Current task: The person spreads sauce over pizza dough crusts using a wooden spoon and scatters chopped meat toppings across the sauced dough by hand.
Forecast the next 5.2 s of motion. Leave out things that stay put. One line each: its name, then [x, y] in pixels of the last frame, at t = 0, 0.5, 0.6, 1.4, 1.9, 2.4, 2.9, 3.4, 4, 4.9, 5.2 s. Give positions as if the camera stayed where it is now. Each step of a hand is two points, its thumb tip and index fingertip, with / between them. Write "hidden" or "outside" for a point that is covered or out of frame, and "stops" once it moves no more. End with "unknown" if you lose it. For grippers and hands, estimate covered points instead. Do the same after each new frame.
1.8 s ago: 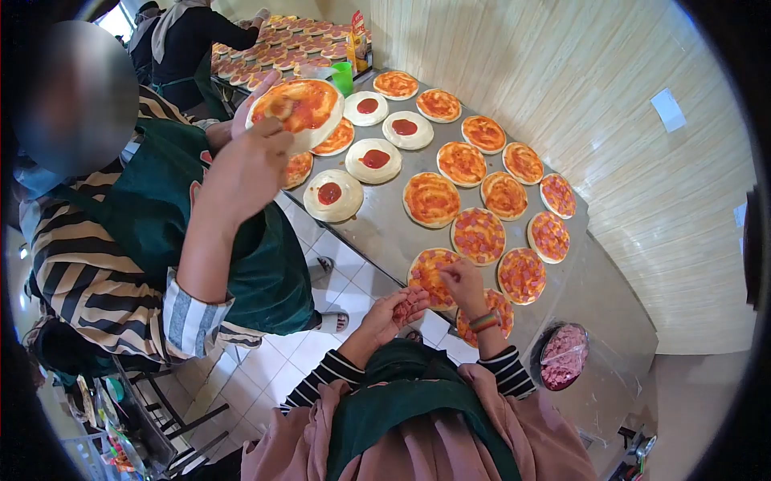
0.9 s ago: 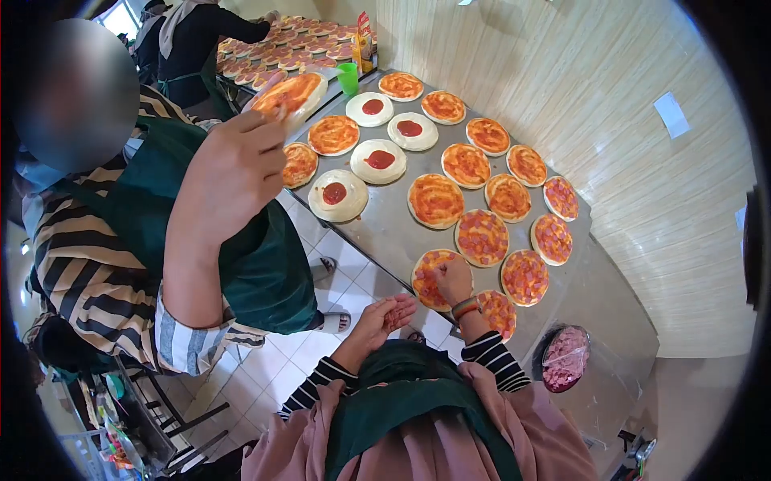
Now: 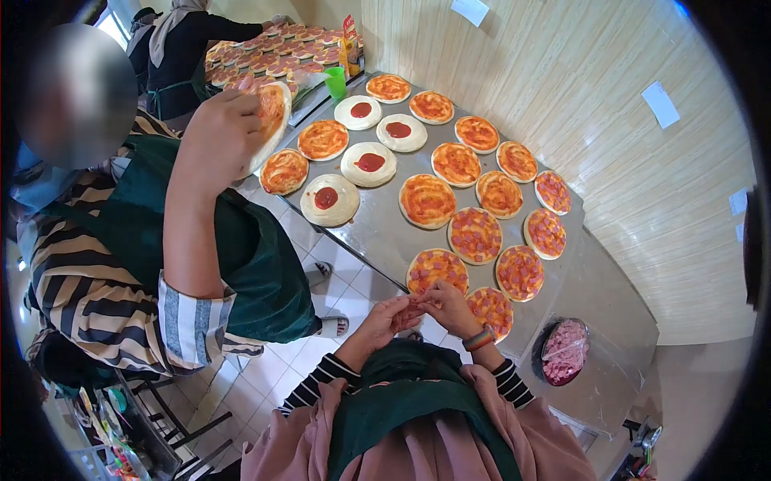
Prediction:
handful of chopped pink meat: [407, 315] [395, 320] [394, 321] [408, 320] [404, 311] [407, 314] [410, 318] [407, 317] [396, 312] [409, 301] [438, 283]
left hand: [406, 299]/[418, 297] [397, 303]/[404, 305] [397, 304]/[404, 305] [416, 306]/[419, 305] [398, 299]/[418, 294] [407, 299]/[427, 295] [413, 302]/[424, 298] [412, 305]/[417, 303] [401, 299]/[403, 296] [416, 289]/[419, 286] [445, 272]/[449, 270]
right hand: [422, 308]/[425, 304] [435, 291]/[440, 292] [439, 284]/[444, 284] [425, 308]/[424, 304] [451, 289]/[453, 286] [424, 304]/[423, 297] [423, 312]/[428, 307] [422, 310]/[429, 308] [443, 281]/[450, 280] [419, 294]/[422, 286] [453, 274]/[457, 267]

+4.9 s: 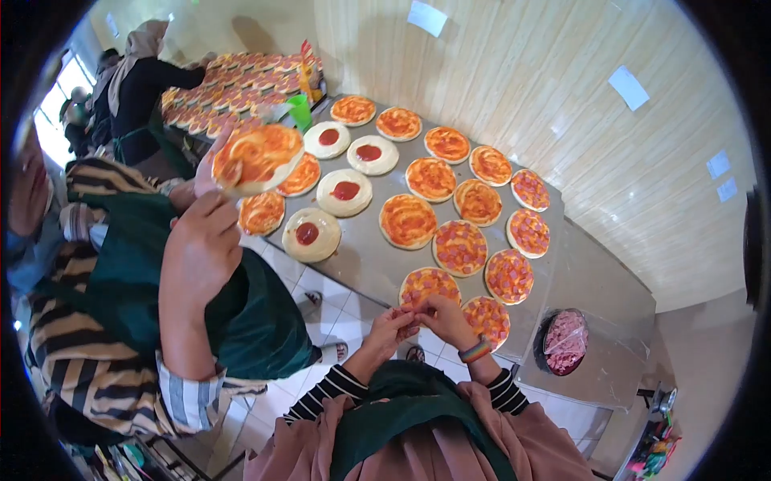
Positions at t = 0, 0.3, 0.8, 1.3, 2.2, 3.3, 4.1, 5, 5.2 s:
handful of chopped pink meat: [406, 326] [431, 304] [459, 258] [462, 229] [480, 233] [479, 231] [469, 229] [457, 218] [458, 220]
left hand: [411, 313]/[413, 309] [436, 293]/[441, 289] [451, 245]/[465, 240] [457, 218]/[469, 214] [481, 220]/[483, 218] [474, 218]/[479, 214] [468, 217]/[468, 214] [460, 207]/[460, 208] [459, 212]/[460, 210]
right hand: [415, 319]/[417, 311] [445, 293]/[448, 286] [494, 183]/[496, 184] [489, 179]/[490, 181] [503, 193]/[504, 196] [500, 204]/[502, 202] [487, 194]/[487, 194] [471, 198]/[469, 197] [469, 204]/[467, 203]

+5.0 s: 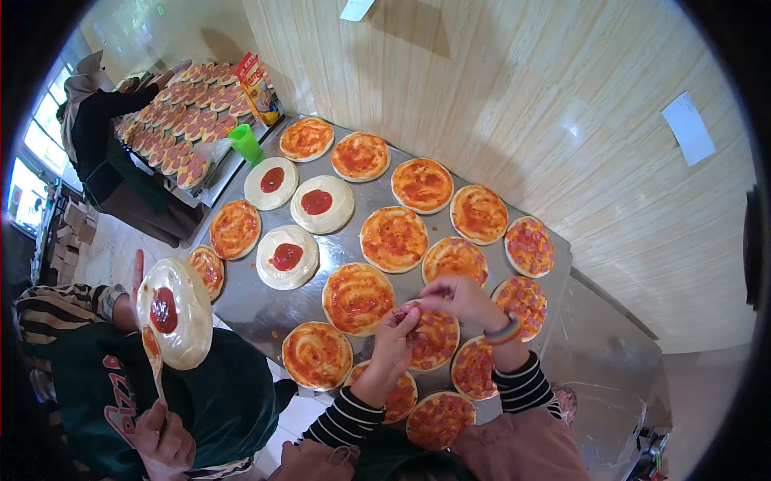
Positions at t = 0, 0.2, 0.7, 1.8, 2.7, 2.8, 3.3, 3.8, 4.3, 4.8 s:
handful of chopped pink meat: [407, 323] [412, 321] [403, 328] [395, 334] [393, 340] [392, 340] [407, 332] [402, 338] [457, 366] [482, 382]
left hand: [413, 309]/[414, 307] [413, 311]/[418, 305] [401, 318]/[406, 304] [390, 314]/[402, 307] [391, 318]/[396, 314] [390, 318]/[396, 314] [404, 320]/[411, 316] [400, 331]/[408, 312] [463, 353]/[475, 346] [491, 373]/[501, 367]
right hand: [431, 295]/[430, 290] [429, 301]/[428, 298] [440, 244]/[442, 244] [436, 255]/[440, 254] [436, 273]/[439, 273] [435, 270]/[440, 269] [420, 320]/[420, 318] [450, 286]/[455, 288] [481, 361]/[482, 363] [533, 367]/[530, 363]

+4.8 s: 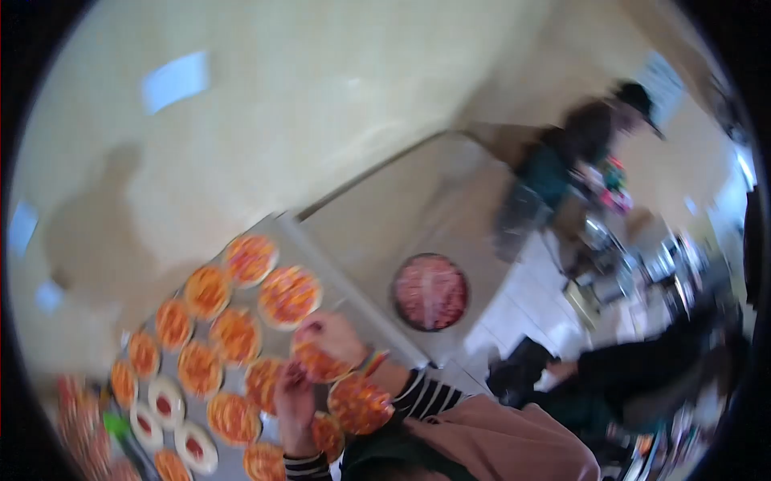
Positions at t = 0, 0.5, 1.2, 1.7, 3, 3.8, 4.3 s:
handful of chopped pink meat: [295, 382] [268, 425] [261, 412] [263, 408] [276, 411] [279, 416] [283, 410]
left hand: [290, 373]/[292, 361] [259, 420]/[257, 409] [250, 407]/[244, 392] [253, 399]/[253, 394] [255, 396]/[256, 388] [261, 395]/[264, 388] [262, 393]/[265, 386]
right hand: [307, 332]/[305, 331] [249, 343]/[251, 341] [249, 399]/[245, 397] [253, 379]/[255, 373] [383, 280]/[382, 307] outside/[575, 473] [558, 479]/[508, 470]

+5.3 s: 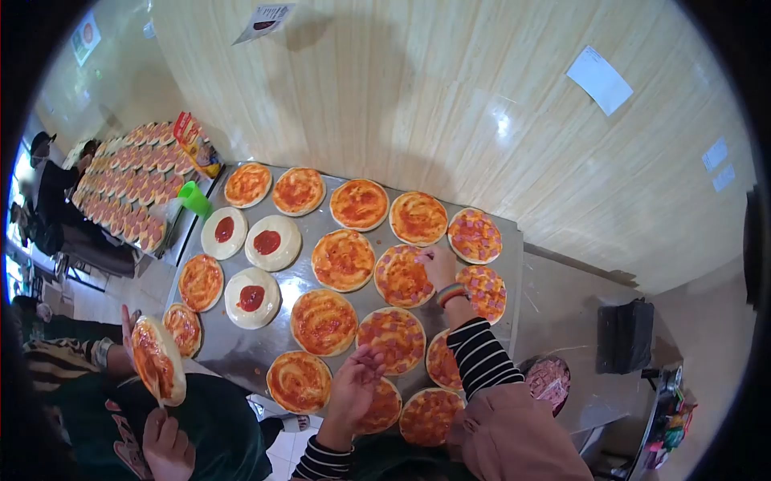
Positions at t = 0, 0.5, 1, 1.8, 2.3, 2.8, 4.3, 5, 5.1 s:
handful of chopped pink meat: [365, 373] [401, 393] hidden hidden hidden hidden outside [363, 416] [359, 400]
left hand: [363, 364]/[367, 350] [431, 373]/[436, 366] outside outside outside outside outside/[464, 473] [363, 398]/[363, 393] [361, 381]/[361, 377]
right hand: [419, 255]/[422, 255] [440, 347]/[443, 346] outside outside outside outside [537, 419]/[538, 416] [428, 270]/[429, 269] [422, 270]/[422, 270]

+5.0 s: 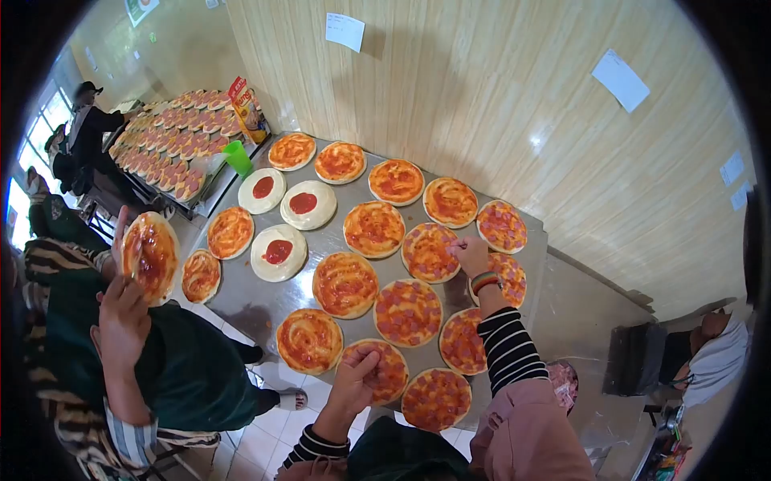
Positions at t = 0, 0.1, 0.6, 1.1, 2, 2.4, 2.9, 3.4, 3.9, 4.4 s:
handful of chopped pink meat: [369, 374] [368, 356] [386, 312] [388, 304] [392, 301] [387, 307] [394, 299] [396, 304] [401, 300] [394, 303]
left hand: [373, 354]/[374, 350] [374, 336]/[375, 332] [396, 292]/[396, 288] [385, 292]/[396, 280] [394, 286]/[401, 281] [389, 292]/[392, 288] [400, 287]/[401, 283] [394, 292]/[398, 284] [407, 290]/[408, 287] [399, 302]/[397, 280]
right hand: [454, 247]/[455, 247] [449, 246]/[449, 247] [433, 253]/[436, 250] [434, 234]/[436, 238] [410, 279]/[412, 276] [421, 243]/[423, 243] [406, 284]/[407, 281] [430, 258]/[430, 255] [413, 287]/[415, 284] [436, 245]/[439, 245]

